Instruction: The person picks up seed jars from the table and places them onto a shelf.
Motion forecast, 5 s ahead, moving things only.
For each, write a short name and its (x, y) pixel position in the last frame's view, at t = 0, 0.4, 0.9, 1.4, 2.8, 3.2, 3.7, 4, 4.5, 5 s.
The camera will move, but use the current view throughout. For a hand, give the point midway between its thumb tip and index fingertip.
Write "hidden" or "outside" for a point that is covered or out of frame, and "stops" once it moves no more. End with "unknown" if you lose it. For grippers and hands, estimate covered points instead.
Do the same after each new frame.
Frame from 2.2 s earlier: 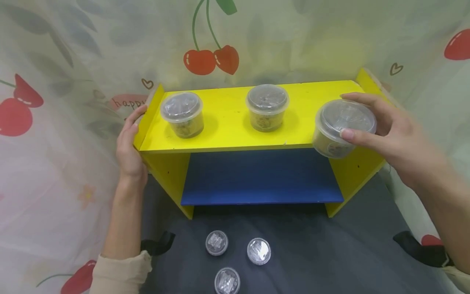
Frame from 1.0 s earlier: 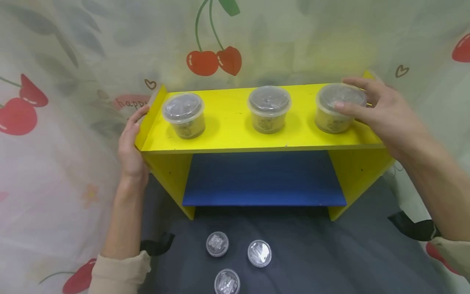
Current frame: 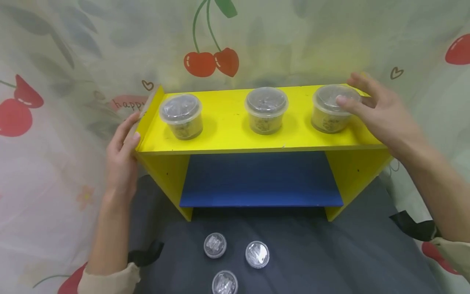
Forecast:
left hand: (143, 123) (141, 136) (138, 154) (145, 175) (207, 238) (217, 249) (225, 259) (228, 267) (231, 274) (230, 277)
right hand: (342, 87) (359, 86) (380, 90) (391, 99) (393, 120) stops

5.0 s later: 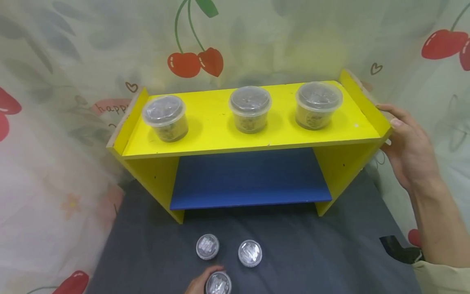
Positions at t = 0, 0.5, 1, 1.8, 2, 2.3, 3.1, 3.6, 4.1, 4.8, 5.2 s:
small clear seed jar: (218, 284) (221, 284) (223, 281) (214, 258) (212, 250) (208, 238) (198, 214) (194, 201) (196, 194) stops
left hand: (223, 276) (225, 277) (226, 273) (219, 252) (215, 244) (210, 232) (198, 210) (195, 197) (199, 190) stops

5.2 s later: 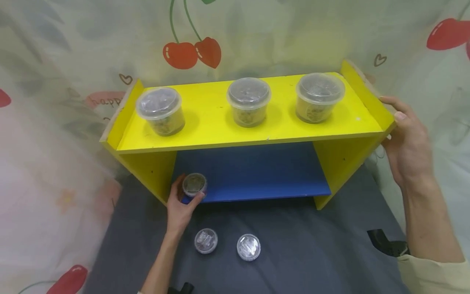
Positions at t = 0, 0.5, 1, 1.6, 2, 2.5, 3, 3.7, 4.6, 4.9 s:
small clear seed jar: (206, 241) (206, 241) (206, 241) (206, 241) (206, 241) (206, 241) (207, 241) (211, 235) (221, 223) (224, 217)
left hand: (195, 183) (189, 190) (189, 204) (201, 224) (207, 232) (209, 236) (210, 237) (214, 230) (224, 219) (226, 213)

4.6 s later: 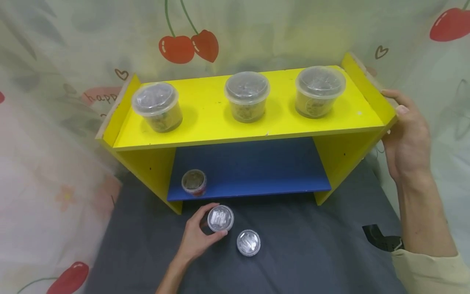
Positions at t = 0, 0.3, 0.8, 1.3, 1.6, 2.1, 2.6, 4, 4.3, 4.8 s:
small clear seed jar: (220, 219) (223, 213) (227, 196) (231, 186) (232, 182) (236, 179) stops
left hand: (223, 215) (226, 209) (230, 193) (233, 183) (235, 179) (238, 176) (240, 176) (229, 191) (231, 205) (240, 224)

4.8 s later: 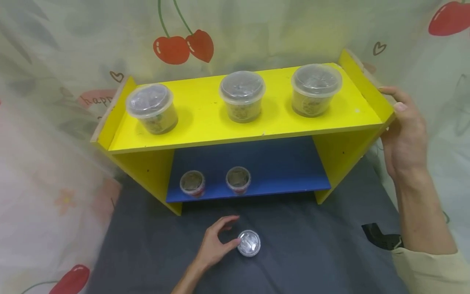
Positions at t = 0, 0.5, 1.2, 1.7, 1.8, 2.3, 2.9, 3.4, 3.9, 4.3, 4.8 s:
small clear seed jar: (248, 243) (248, 243) (248, 243) (249, 242) (249, 242) (248, 239) (253, 229) (257, 221) (272, 211) (280, 203) (289, 185)
left hand: (239, 225) (246, 236) (247, 238) (250, 239) (251, 238) (252, 235) (255, 224) (259, 217) (272, 207) (281, 199) (289, 182)

